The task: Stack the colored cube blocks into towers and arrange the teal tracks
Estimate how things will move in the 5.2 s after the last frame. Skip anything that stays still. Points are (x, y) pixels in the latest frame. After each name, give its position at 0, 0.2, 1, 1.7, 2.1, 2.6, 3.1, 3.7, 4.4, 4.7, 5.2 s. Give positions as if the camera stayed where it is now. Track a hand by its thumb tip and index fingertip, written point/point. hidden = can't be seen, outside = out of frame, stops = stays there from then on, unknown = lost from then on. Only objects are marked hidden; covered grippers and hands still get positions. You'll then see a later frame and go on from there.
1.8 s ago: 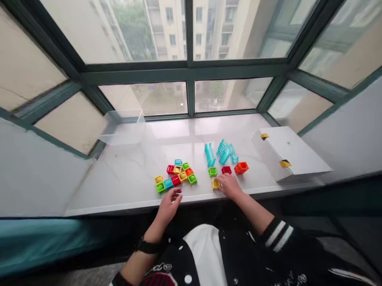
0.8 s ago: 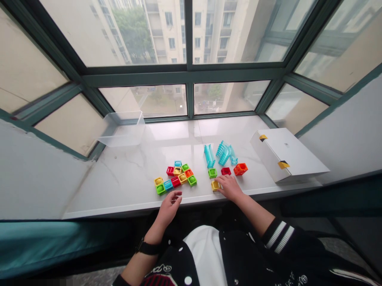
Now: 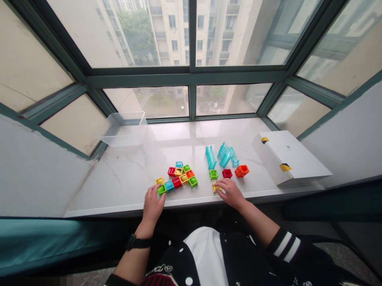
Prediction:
green cube block: (162, 190) (162, 190) (162, 190) (163, 193) (162, 195) (169, 188) (198, 190) (208, 187) (207, 187) (205, 189) (202, 190)
yellow cube block: (160, 182) (160, 182) (159, 182) (158, 186) (155, 187) (165, 181) (192, 182) (176, 180) (175, 178) stops
left hand: (163, 193)/(162, 185) (162, 193)/(161, 183) (157, 195)/(164, 185) (163, 194)/(166, 185) (161, 195)/(165, 185) (171, 190)/(164, 175) (198, 200)/(196, 182) (180, 185)/(177, 175) (180, 186)/(181, 178) (199, 195)/(195, 181) (198, 190)/(200, 183)
right hand: (218, 188)/(214, 187) (218, 189)/(215, 188) (222, 191)/(215, 191) (222, 192)/(216, 192) (222, 192)/(216, 192) (217, 189)/(213, 185) (198, 194)/(198, 185) (210, 188)/(209, 179) (210, 189)/(208, 180) (207, 194)/(205, 181) (207, 197)/(204, 183)

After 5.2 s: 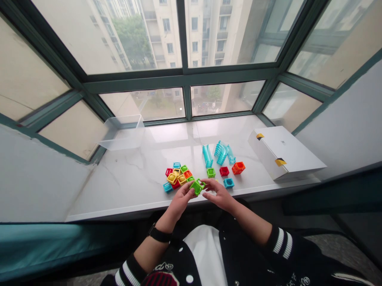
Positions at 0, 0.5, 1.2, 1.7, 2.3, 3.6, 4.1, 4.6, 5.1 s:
green cube block: (197, 188) (202, 191) (222, 170) (217, 169) (211, 170) stops
left hand: (195, 188)/(196, 181) (197, 189)/(202, 191) (207, 178)/(206, 168) (208, 179)/(206, 168) (208, 178)/(208, 169) (208, 179)/(209, 169) (204, 186)/(204, 175) (172, 182)/(164, 173) (171, 181)/(167, 177)
right hand: (203, 195)/(200, 182) (205, 195)/(200, 183) (225, 174)/(224, 165) (219, 172)/(215, 164) (215, 173)/(209, 166) (214, 174)/(209, 167) (214, 173)/(209, 166) (220, 173)/(215, 167) (233, 182)/(229, 178)

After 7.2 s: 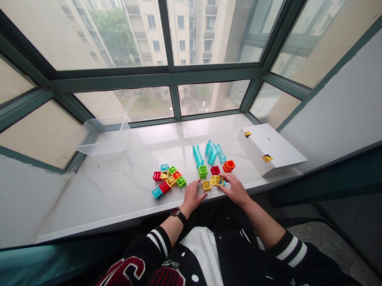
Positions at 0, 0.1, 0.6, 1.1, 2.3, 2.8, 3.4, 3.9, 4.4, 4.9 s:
yellow cube block: (216, 181) (216, 181) (209, 183) (207, 183) stops
right hand: (219, 185)/(218, 176) (219, 186)/(218, 177) (214, 186)/(209, 178) (211, 186)/(206, 178) (210, 186)/(205, 178) (211, 176)/(209, 169) (207, 171)/(202, 166) stops

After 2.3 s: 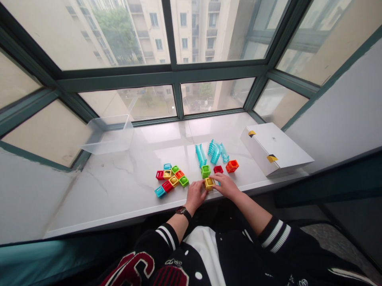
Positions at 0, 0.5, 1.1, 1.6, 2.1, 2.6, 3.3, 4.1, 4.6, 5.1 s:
left hand: (207, 190)/(206, 181) (208, 189)/(206, 180) (207, 190)/(206, 181) (207, 190)/(206, 181) (208, 190)/(206, 181) (208, 190)/(205, 181) (207, 189)/(205, 181) (168, 193)/(165, 185) (166, 191)/(167, 183) (164, 194)/(165, 187)
right hand: (213, 186)/(208, 178) (214, 175)/(212, 169) (210, 171)/(205, 166) (210, 171)/(205, 166) (210, 171)/(205, 166) (211, 170)/(206, 165) (225, 179)/(221, 174) (210, 182)/(205, 179) (179, 195)/(174, 179) (181, 198)/(175, 184)

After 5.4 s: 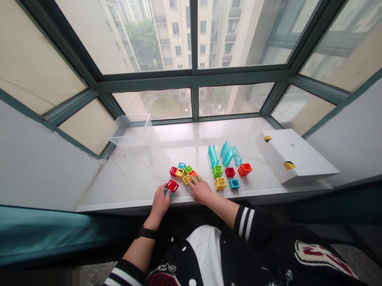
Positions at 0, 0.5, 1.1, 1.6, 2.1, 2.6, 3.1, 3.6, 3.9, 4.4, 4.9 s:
red cube block: (172, 186) (189, 182) (222, 175) (247, 170) (239, 167) (231, 169) stops
blue cube block: (167, 191) (185, 192) (195, 188) (183, 191) (177, 188) (179, 189) stops
left hand: (170, 190)/(169, 184) (183, 187)/(184, 178) (192, 183)/(193, 177) (182, 182)/(187, 183) (173, 181)/(177, 183) (175, 181)/(179, 183) stops
right hand: (192, 196)/(187, 181) (190, 187)/(188, 173) (223, 180)/(223, 168) (247, 172)/(249, 167) (238, 171)/(239, 164) (235, 173)/(231, 167) (232, 176)/(230, 169) stops

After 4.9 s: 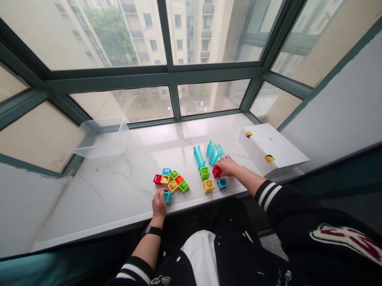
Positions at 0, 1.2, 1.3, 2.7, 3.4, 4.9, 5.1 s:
blue cube block: (168, 196) (168, 196) (168, 196) (200, 190) (235, 179) (223, 181) (223, 181)
left hand: (162, 191)/(167, 192) (162, 190)/(167, 192) (162, 190)/(167, 192) (201, 197)/(194, 181) (230, 204)/(221, 187) (224, 205)/(222, 193) (199, 203)/(201, 197)
right hand: (219, 176)/(218, 169) (221, 174)/(215, 165) (222, 174)/(214, 163) (200, 200)/(199, 181) (232, 183)/(234, 175) (220, 187)/(223, 176) (220, 186)/(223, 176)

